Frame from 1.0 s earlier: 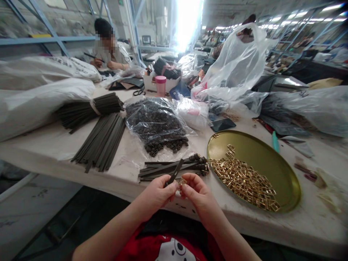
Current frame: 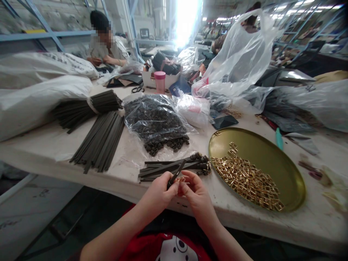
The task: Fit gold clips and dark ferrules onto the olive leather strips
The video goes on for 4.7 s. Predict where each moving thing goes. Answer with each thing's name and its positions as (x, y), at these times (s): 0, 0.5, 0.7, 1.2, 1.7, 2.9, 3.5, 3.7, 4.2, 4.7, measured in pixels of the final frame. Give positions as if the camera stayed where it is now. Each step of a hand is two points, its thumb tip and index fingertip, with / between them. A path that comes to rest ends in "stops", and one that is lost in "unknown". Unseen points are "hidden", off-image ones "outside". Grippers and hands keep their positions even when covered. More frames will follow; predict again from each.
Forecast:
olive leather strip: (175, 177) (177, 183) (176, 189) (179, 188) (181, 195) (179, 202) (176, 193) (173, 196) (178, 200) (177, 186)
gold buckle clip: (182, 179) (186, 181) (185, 184) (175, 194) (177, 195) (178, 204) (178, 193) (175, 195) (179, 200) hidden
left hand: (180, 182)/(177, 188) (172, 191)/(175, 199) (172, 196)/(174, 204) (177, 197)/(176, 200) (179, 193)/(174, 200) (178, 204)/(174, 210) (179, 196)/(177, 203) (177, 201)/(177, 205) (179, 205)/(182, 191) (178, 186)/(177, 191)
right hand: (181, 182)/(181, 174) (188, 183)/(186, 174) (186, 188)/(182, 178) (177, 190)/(177, 194) (182, 199)/(180, 194) (186, 205)/(186, 210) (183, 195)/(181, 197) (182, 208)/(175, 199) (182, 195)/(182, 193) (182, 167)/(182, 168)

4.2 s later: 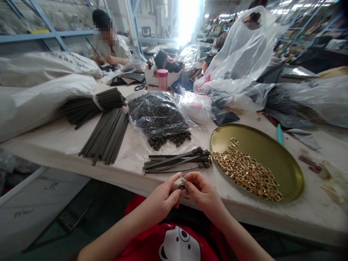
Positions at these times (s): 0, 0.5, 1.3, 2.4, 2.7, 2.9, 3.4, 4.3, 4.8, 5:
olive leather strip: (181, 186) (180, 175) (182, 160) (179, 172) (180, 171) (179, 173) (178, 190) (180, 189) (183, 197) (183, 199)
gold buckle clip: (182, 187) hidden hidden hidden hidden hidden (181, 183) (190, 184) (190, 196) (190, 198)
left hand: (182, 190)/(185, 179) (181, 175)/(180, 180) (185, 161)/(180, 168) (180, 173)/(177, 179) (177, 173)/(181, 171) (175, 178)/(180, 167) (180, 185)/(178, 167) (183, 195)/(186, 178) (185, 203)/(187, 196) (182, 204)/(180, 213)
right hand: (185, 182)/(185, 181) (184, 158)/(184, 159) (184, 158)/(184, 155) (183, 173)/(181, 168) (181, 173)/(181, 170) (182, 177)/(178, 173) (180, 184)/(174, 181) (184, 186)/(183, 187) (186, 197)/(183, 198) (186, 199)/(181, 196)

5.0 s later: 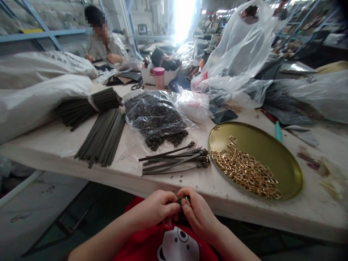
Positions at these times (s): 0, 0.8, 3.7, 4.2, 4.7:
left hand: (180, 207)/(178, 216) (120, 138)/(117, 137) (135, 146)/(133, 143) (115, 132)/(111, 128) (116, 125)/(115, 125)
right hand: (183, 202)/(178, 198) (188, 168)/(198, 148) unknown

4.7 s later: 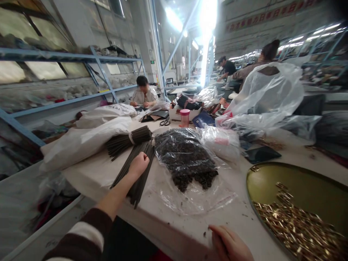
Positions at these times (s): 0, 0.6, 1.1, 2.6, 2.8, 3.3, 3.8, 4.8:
olive leather strip: hidden outside (219, 251) (224, 244) (224, 243) (224, 238) (224, 254) hidden
left hand: (152, 160)/(151, 159) outside (231, 257)/(228, 249) (230, 250)/(231, 246) (231, 249)/(232, 245) (229, 242)/(225, 246) (227, 257)/outside unknown

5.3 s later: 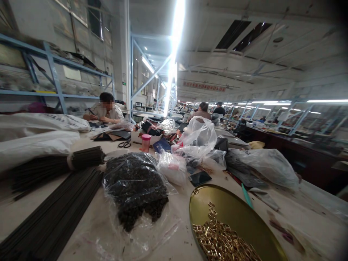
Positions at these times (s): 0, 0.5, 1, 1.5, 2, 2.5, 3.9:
olive leather strip: hidden hidden outside outside (147, 248) (144, 252) outside
small dark ferrule: hidden hidden hidden hidden hidden (157, 223) outside

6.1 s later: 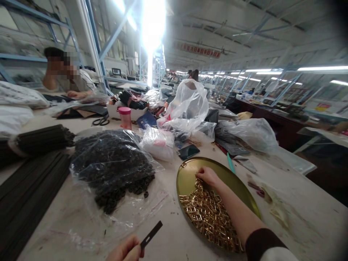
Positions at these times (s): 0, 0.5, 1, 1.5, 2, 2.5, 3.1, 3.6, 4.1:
olive leather strip: (147, 234) (143, 225) outside (123, 257) (130, 259) (132, 254) outside (136, 255) outside
gold buckle clip: (197, 175) (156, 223) outside (145, 250) (143, 247) (143, 239) (139, 250) outside outside
right hand: (196, 168)/(199, 172) (155, 233)/(155, 228) outside (149, 251)/(145, 236) (146, 245)/(148, 236) (144, 238)/(142, 228) (142, 245)/(139, 236) outside outside

